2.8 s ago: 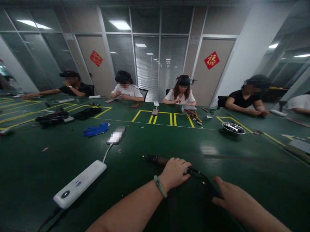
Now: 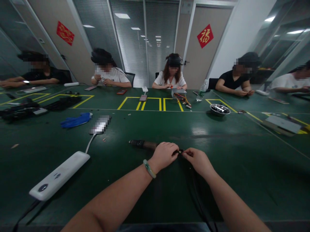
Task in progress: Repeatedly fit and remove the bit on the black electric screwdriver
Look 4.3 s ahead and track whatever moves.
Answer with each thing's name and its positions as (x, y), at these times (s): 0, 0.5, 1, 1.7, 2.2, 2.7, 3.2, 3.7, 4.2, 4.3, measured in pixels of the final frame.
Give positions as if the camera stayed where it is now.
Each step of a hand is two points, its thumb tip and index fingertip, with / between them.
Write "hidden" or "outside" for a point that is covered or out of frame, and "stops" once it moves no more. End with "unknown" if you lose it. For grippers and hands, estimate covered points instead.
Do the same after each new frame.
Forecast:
black corded electric screwdriver: (155, 146) (155, 147) (154, 146) (157, 144) (190, 146) (222, 148) stops
left hand: (178, 154)/(179, 152) (178, 154)/(178, 152) (177, 154)/(178, 152) (174, 155)/(179, 150) (178, 162)/(179, 148) (177, 161)/(179, 148) (171, 161)/(179, 149) stops
right hand: (184, 154)/(183, 155) (184, 154)/(182, 154) (184, 152)/(179, 150) (186, 147)/(186, 148) unknown

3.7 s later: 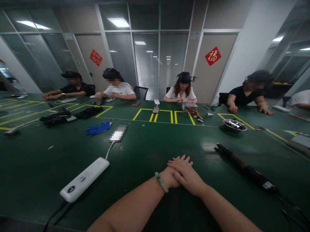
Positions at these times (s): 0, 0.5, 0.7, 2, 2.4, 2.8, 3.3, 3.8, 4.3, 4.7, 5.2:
black corded electric screwdriver: (244, 167) (244, 167) (244, 167) (242, 166) (237, 163) (185, 165) (174, 165) stops
right hand: (174, 174)/(168, 165) (174, 174)/(168, 165) (174, 174)/(168, 165) (239, 166)/(249, 167) (237, 165)/(242, 166) (197, 170)/(191, 165) (206, 172)/(205, 163) (207, 178)/(205, 173) (206, 173)/(202, 173) (212, 176)/(208, 171) (240, 217)/(236, 206)

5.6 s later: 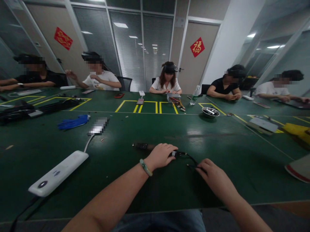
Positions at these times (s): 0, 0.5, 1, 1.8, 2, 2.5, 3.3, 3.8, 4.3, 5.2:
black corded electric screwdriver: (155, 149) (156, 149) (156, 147) (155, 147) (155, 148) (157, 147) (206, 144) (204, 142) stops
left hand: (176, 158)/(179, 149) (177, 158)/(177, 151) (179, 153)/(178, 151) (180, 152)/(178, 151) (179, 152)/(178, 151) (179, 154)/(183, 151) (176, 154)/(175, 143) (177, 158)/(181, 150) (176, 160)/(182, 150) (178, 159)/(181, 147)
right hand: (198, 168)/(197, 170) (179, 154)/(177, 153) (186, 150)/(184, 149) (184, 152)/(182, 152) (183, 151)/(181, 152) (183, 146)/(182, 147) (229, 162)/(230, 163) (166, 154)/(161, 146) (156, 159)/(152, 154) (206, 144)/(214, 144)

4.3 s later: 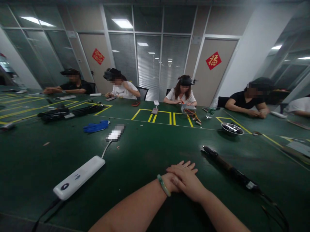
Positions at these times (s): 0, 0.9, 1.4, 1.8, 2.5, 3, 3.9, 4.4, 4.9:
black corded electric screwdriver: (228, 167) (226, 166) (197, 159) (165, 158) (168, 159) (169, 158) (167, 157) stops
left hand: (193, 183)/(200, 172) (197, 184)/(200, 168) (201, 175)/(203, 159) (188, 158)/(192, 151) (191, 166)/(192, 163) (192, 166)/(191, 164) (191, 165)/(190, 163) (191, 164)/(191, 162) (191, 164)/(192, 158)
right hand: (173, 180)/(167, 172) (230, 169)/(240, 170) (201, 163)/(203, 158) unknown

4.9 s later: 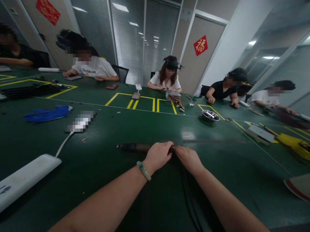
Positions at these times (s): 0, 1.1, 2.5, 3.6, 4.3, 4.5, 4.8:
black corded electric screwdriver: (145, 148) (214, 154) (213, 153) (212, 152) (155, 149) (151, 147) (148, 147)
left hand: (172, 153)/(173, 147) (172, 160)/(171, 146) (165, 160)/(170, 147) (173, 159)/(171, 145) (178, 158)/(184, 147) (177, 157)/(182, 145) (174, 153)/(177, 143)
right hand: (177, 152)/(173, 150) (239, 185)/(237, 184) (149, 162)/(143, 156) (215, 158)/(218, 156) (168, 153)/(162, 147) (162, 152)/(152, 144) (180, 155)/(181, 150)

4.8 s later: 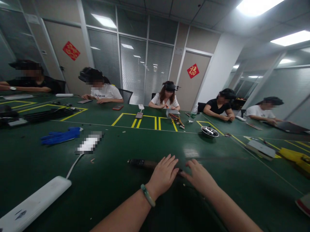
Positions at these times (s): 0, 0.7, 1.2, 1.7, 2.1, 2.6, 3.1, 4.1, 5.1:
black corded electric screwdriver: (154, 166) (154, 165) (154, 165) (155, 166) (154, 165) (154, 165) (153, 166) (199, 172) (237, 200)
left hand: (178, 171)/(180, 161) (174, 173)/(179, 169) (177, 173)/(179, 169) (179, 172)/(178, 171) (178, 172)/(179, 171) (178, 173)/(177, 172) (177, 173)/(178, 171) (167, 188)/(167, 167) (165, 205)/(171, 189)
right hand: (184, 174)/(185, 168) (175, 178)/(177, 179) (184, 173)/(184, 175) (184, 174)/(184, 175) (183, 174)/(182, 174) (183, 173)/(181, 172) (181, 171)/(178, 169) (227, 190)/(226, 189) (147, 217)/(141, 204)

